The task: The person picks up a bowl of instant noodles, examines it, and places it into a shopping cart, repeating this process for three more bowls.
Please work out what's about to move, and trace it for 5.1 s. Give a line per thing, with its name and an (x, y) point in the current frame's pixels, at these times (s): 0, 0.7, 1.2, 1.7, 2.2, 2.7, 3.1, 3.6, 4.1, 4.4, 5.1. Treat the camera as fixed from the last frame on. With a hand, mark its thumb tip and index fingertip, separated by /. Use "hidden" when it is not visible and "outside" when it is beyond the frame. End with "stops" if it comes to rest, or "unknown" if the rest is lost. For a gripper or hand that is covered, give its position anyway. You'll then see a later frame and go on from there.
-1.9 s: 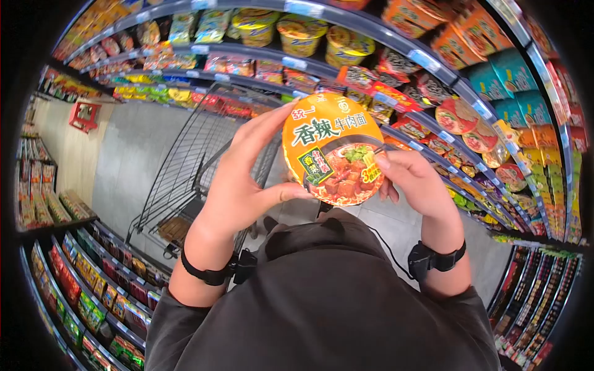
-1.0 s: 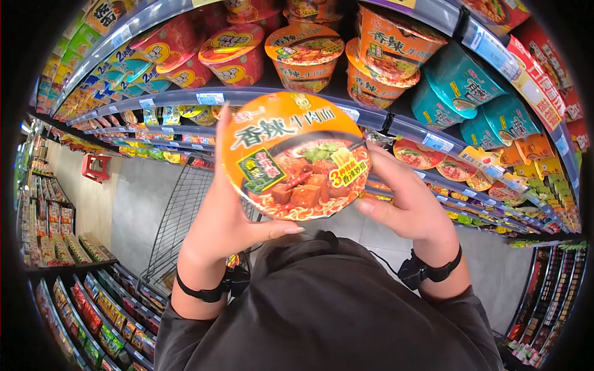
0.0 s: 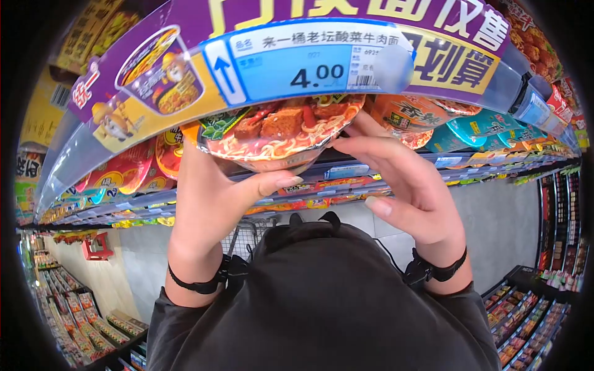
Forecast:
orange spicy beef noodle bowl: (274, 130) (289, 114) (288, 104) stops
pink tomato beef noodle bowl: hidden hidden (263, 302) (263, 302) (263, 302) (263, 302) (261, 300) (254, 297) (236, 311) (244, 311) (316, 306)
left hand: (298, 184)/(268, 118) (312, 130)/(249, 78) (256, 217)/(178, 203) (210, 331)/(188, 328) (213, 343)/(203, 340) (239, 316)/(240, 313) (257, 304)/(256, 302) (250, 303)/(250, 302) (226, 324)/(222, 317) (244, 335)/(217, 314) (339, 340)/(257, 295)
right hand: (372, 208)/(342, 138) (433, 218)/(415, 179) (452, 248)/(437, 230) (351, 278)/(334, 276) (239, 314)/(238, 314) (251, 304)/(255, 303) (261, 301)/(268, 299) (255, 298)/(262, 296) (236, 304)/(248, 306) (243, 297)/(255, 302) (360, 300)/(369, 306)

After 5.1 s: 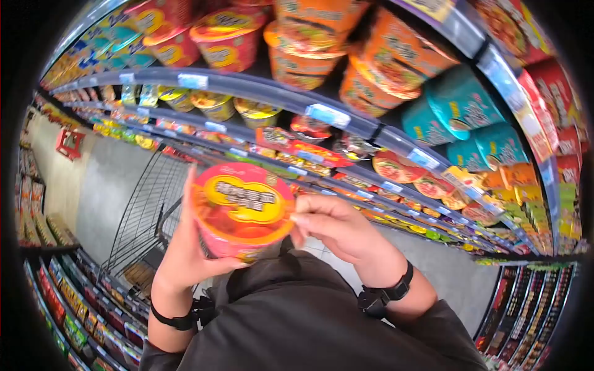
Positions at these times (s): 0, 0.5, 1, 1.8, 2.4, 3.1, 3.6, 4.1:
pink tomato beef noodle bowl: (243, 209) (184, 137) (180, 19) (209, 14) (215, 12) (224, 9) stops
left hand: (249, 266)/(193, 168) (185, 210)/(137, 115) (151, 60)/(166, 23) (183, 26)/(187, 8) (192, 23)/outside (77, 58)/(85, 33) unknown
right hand: (295, 215)/(301, 234) (289, 194)/(275, 126) (205, 64)/(240, 7) (213, 48)/(252, 6) (215, 40)/(258, 6) (267, 79)/(265, 50) (395, 181)/(367, 149) (431, 238)/(410, 209)

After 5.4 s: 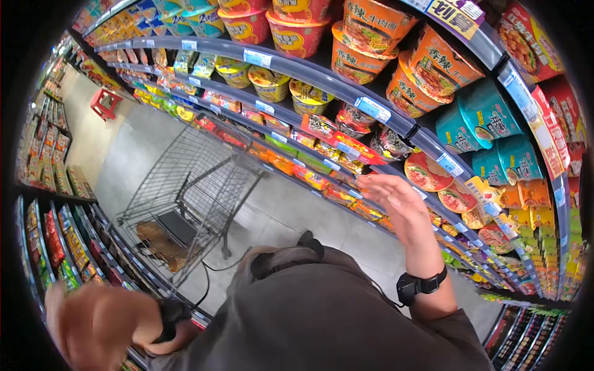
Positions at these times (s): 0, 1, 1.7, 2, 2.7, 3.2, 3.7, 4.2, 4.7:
wire shopping cart: (186, 204) (188, 200) (215, 225) (231, 236) (253, 250) (256, 248) (232, 204) stops
right hand: (393, 198)/(371, 177) (308, 329)/(304, 309) (397, 369)/(396, 353) (432, 368)/(432, 354) (446, 367)/(445, 356) (450, 369)/(450, 358) (454, 365)/(455, 355) (462, 356)/(462, 346) (480, 316)/(479, 303)

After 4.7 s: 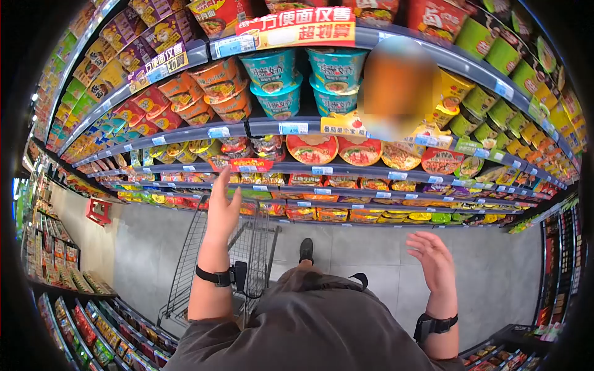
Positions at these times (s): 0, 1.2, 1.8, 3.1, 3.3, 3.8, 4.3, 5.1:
teal noodle bowl: (270, 70) (271, 77) (282, 127) (185, 305) (193, 304) (234, 287) (250, 287) (251, 288)
left hand: (238, 191)/(229, 169) (257, 93)/(242, 67) (271, 166)/(252, 130) (190, 329)/(176, 316) (195, 325)/(185, 315) (231, 297)/(234, 298) (249, 293)/(255, 298) (197, 310)/(195, 305)
right hand: (430, 247)/(420, 232) (297, 91)/(283, 77) (345, 140)/(324, 121) (195, 309)/(183, 294) (195, 303)/(192, 293) (230, 280)/(230, 281) (244, 283)/(248, 280) (227, 260)/(231, 261)

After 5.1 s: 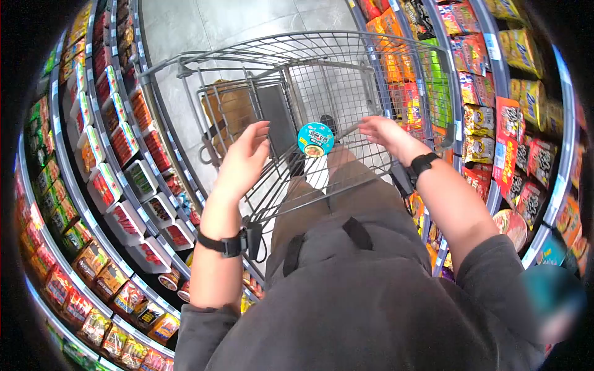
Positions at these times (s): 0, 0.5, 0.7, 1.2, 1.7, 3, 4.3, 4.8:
teal noodle bowl: (535, 308) (535, 308) (535, 308) (535, 308) (535, 308) (535, 308) (518, 333) (471, 333)
left hand: (267, 143)/(267, 124) (231, 201)/(238, 179) (253, 203)/(259, 179) (363, 237)/(379, 215) (420, 306)/(434, 291) (541, 301)/(553, 297) (515, 334)/(532, 325) (446, 343)/(465, 329)
right hand: (367, 122)/(361, 120) (418, 208)/(409, 197) (420, 235)/(415, 223) (430, 293)/(430, 282) (404, 327)/(406, 320) (505, 335)/(517, 331) (489, 352)/(501, 345) (461, 344)/(478, 321)

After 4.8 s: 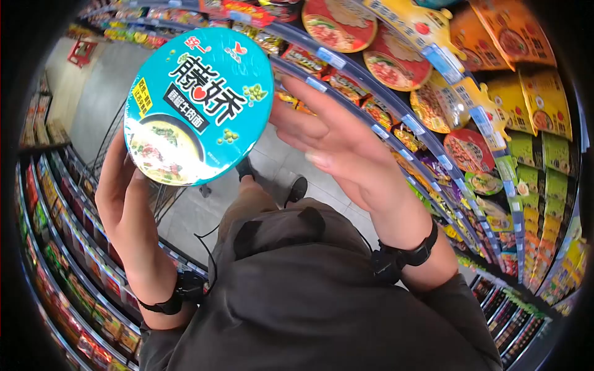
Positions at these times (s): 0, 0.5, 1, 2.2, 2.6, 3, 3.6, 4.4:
teal noodle bowl: (199, 107) (114, 160) (145, 162) (168, 154) (170, 156) (170, 156) hidden hidden
left hand: (138, 169)/(129, 127) (104, 188)/(100, 171) (137, 172)/(141, 169) (166, 166)/(167, 169) (139, 158)/(140, 152) (158, 127)/(159, 112) (367, 66)/(384, 36) unknown
right hand: (316, 158)/(289, 81) (134, 162)/(136, 140) (143, 155)/(154, 149) (159, 136)/(172, 131) (191, 105)/(191, 107) (316, 144)/(306, 134) (444, 240)/(439, 226) (546, 131)/(545, 97)

